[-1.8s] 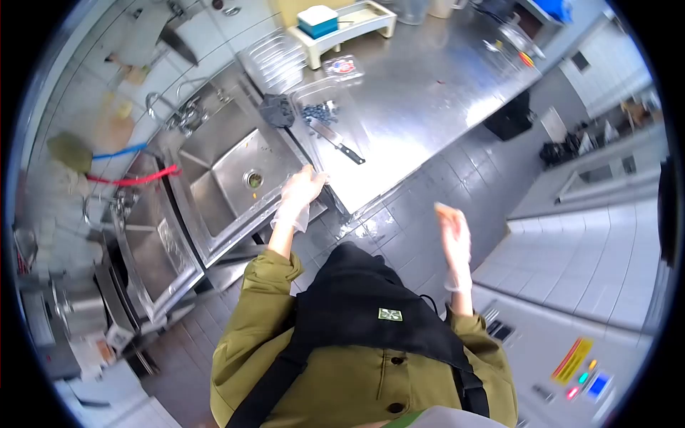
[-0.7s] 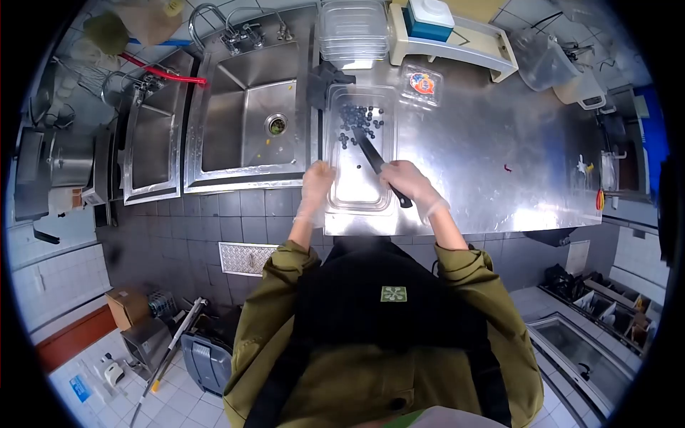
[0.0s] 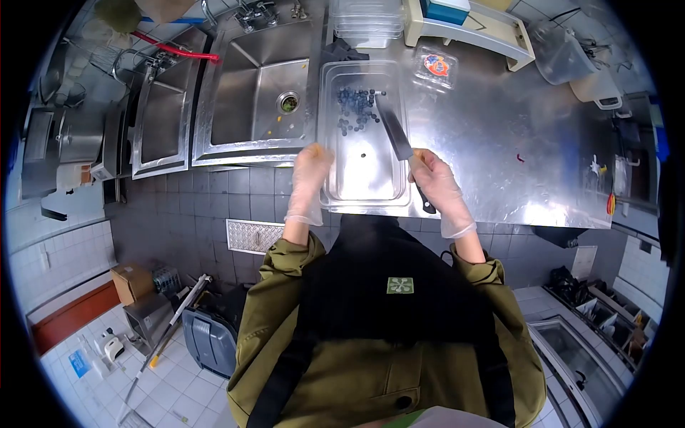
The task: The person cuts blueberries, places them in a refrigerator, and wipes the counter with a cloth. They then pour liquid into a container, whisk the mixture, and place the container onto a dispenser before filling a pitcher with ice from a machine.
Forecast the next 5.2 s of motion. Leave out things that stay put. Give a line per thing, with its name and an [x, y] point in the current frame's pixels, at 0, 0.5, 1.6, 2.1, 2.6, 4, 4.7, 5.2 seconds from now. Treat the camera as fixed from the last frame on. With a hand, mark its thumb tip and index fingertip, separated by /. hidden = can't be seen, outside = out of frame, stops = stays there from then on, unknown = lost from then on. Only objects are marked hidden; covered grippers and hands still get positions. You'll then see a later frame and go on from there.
black-handled kitchen knife: [407, 153] [397, 183] [384, 161] [418, 158] [431, 161] [417, 143] [417, 144] [425, 143]
clear plastic tray of blueberries: [364, 134] [359, 145] [355, 151] [372, 151] [374, 149] [370, 148] stops
left hand: [329, 153]/[325, 161] [322, 163]/[317, 170] [333, 176]/[327, 183] [344, 171]/[338, 180] [379, 125]/[360, 114] [355, 112]/[352, 107] [262, 54]/[257, 55] [258, 95]/[251, 99]
right hand: [410, 163]/[407, 157] [417, 188]/[426, 195] [386, 176]/[394, 157] [413, 178]/[416, 160] [430, 182]/[428, 169] [396, 168]/[414, 154] [397, 166]/[416, 153] [409, 167]/[421, 157]

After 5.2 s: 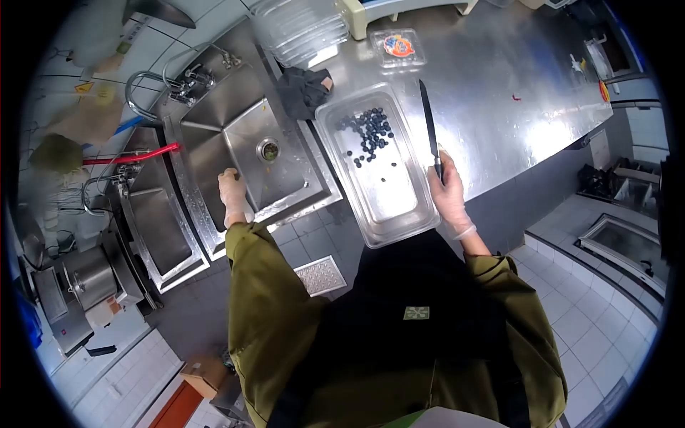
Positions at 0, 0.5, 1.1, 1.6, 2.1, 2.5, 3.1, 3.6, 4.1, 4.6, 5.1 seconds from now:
black-handled kitchen knife: [432, 137] [310, 31] [292, 31] stops
clear plastic tray of blueberries: [378, 166] [367, 170] [378, 166] [529, 198] [585, 257] [585, 257] [540, 213] [529, 177] [525, 159] [523, 144] [522, 117]
stainless steel refrigerator door: hidden hidden hidden hidden [502, 150] [517, 183] [474, 230] [504, 201] stops
left hand: [238, 165]/[233, 171] [258, 158]/[264, 150] [252, 169]/[256, 170] [473, 196]/[466, 199] [547, 140]/[542, 136] [551, 190]/[545, 184] [481, 277]/[473, 276] [476, 262]/[473, 262] [523, 166]/[515, 155] [515, 135]/[507, 128] [509, 106]/[507, 99]
right hand: [430, 170]/[436, 153] [313, 28]/[309, 38] [406, 172]/[420, 159] [543, 221]/[542, 225] [590, 277]/[591, 280] [592, 274]/[594, 277] [557, 224]/[558, 219] [545, 184]/[545, 181] [539, 165]/[541, 163] [546, 157]/[543, 150] [540, 162]/[536, 161]

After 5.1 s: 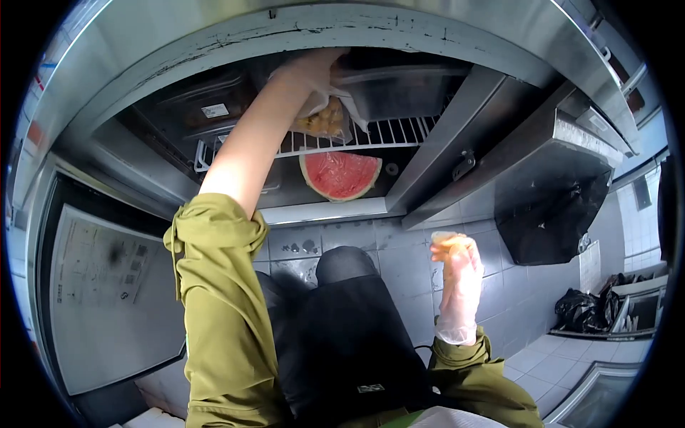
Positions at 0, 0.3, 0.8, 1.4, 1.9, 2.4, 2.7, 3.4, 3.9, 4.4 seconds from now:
clear plastic tray of blueberries: [396, 94] [411, 95] [411, 95] hidden hidden hidden hidden hidden hidden hidden
dark gray cleaning cloth: [77, 52] [77, 52] [77, 52] [77, 52] [77, 52] [77, 52] [77, 52] [78, 48] [81, 35] outside
stainless steel refrigerator door: [112, 294] [112, 294] [112, 294] [89, 310] [171, 397] hidden hidden hidden hidden hidden
left hand: [344, 57]/[348, 49] [386, 57]/[378, 49] [265, 259]/[265, 237] unknown
right hand: [458, 247]/[445, 244] [472, 275]/[462, 267] [439, 261]/[428, 259] unknown

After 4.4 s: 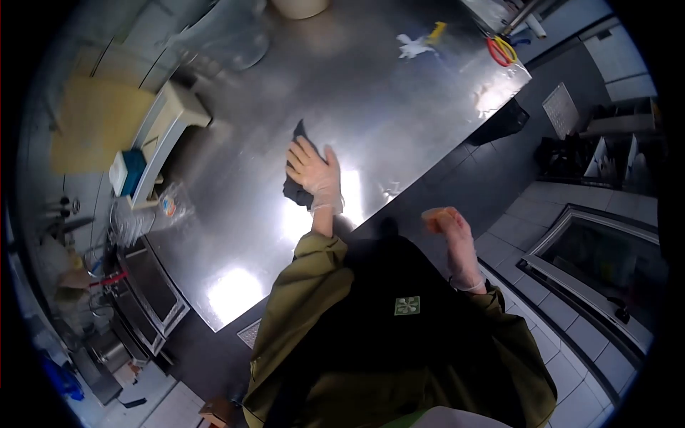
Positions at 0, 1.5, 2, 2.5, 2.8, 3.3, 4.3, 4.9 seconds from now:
dark gray cleaning cloth: [301, 171] [461, 43] [469, 64] [446, 56] [457, 67] [472, 81] [453, 76] [433, 102]
left hand: [323, 147]/[300, 138] [479, 49]/[480, 56] [493, 90]/[490, 95] [433, 193]/[443, 187] [415, 231]/[428, 218] [397, 274]/[403, 261] [438, 245]/[438, 233] [438, 248]/[436, 240]
right hand: [443, 214]/[431, 218] [548, 116]/[542, 121] [516, 82]/[511, 71] [440, 63]/[444, 44] [464, 75]/[458, 56] [483, 106]/[481, 87] [486, 72]/[476, 66] [439, 118]/[434, 94]

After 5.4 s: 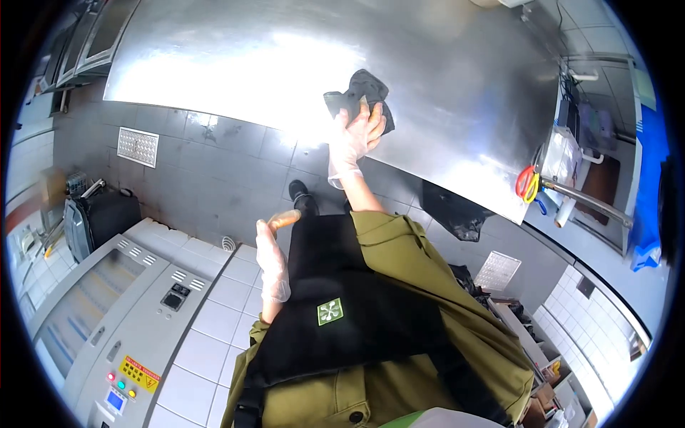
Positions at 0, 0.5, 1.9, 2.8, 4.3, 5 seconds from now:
dark gray cleaning cloth: [361, 100] [248, 53] hidden hidden hidden hidden
left hand: [260, 223]/[276, 221] [112, 210]/[132, 201] unknown
right hand: [340, 114]/[365, 101] [235, 62]/[256, 55] unknown

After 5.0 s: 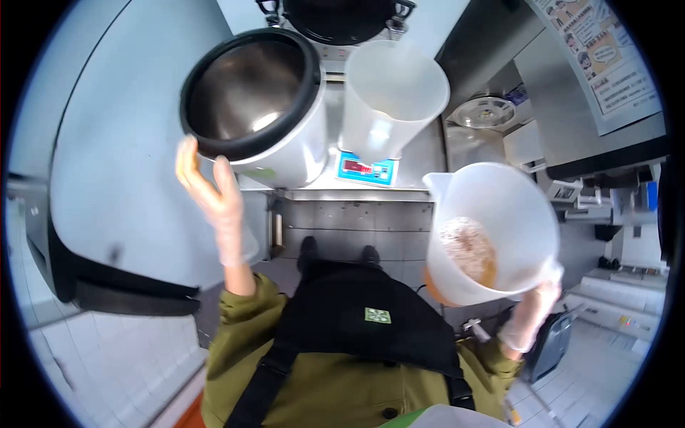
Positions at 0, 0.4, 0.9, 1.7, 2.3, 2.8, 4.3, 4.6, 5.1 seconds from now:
large translucent plastic pitcher: [490, 235] [375, 130] [360, 59] [235, 26] [291, 56] [433, 150] [619, 217] [609, 177] [569, 157]
left hand: [221, 158]/[192, 140] [132, 208]/[138, 179] [118, 225]/[126, 196] [121, 231]/[138, 201] [140, 234]/[158, 205] [193, 245]/[219, 218] [620, 223]/[617, 222] [614, 191]/[612, 191] [578, 171]/[575, 173]
right hand: [542, 270]/[539, 259] [539, 90]/[562, 87] outside [112, 45]/outside [159, 16]/outside [569, 203]/[558, 202] [609, 226]/[613, 224] [616, 202]/[618, 198] [600, 148]/[598, 144]

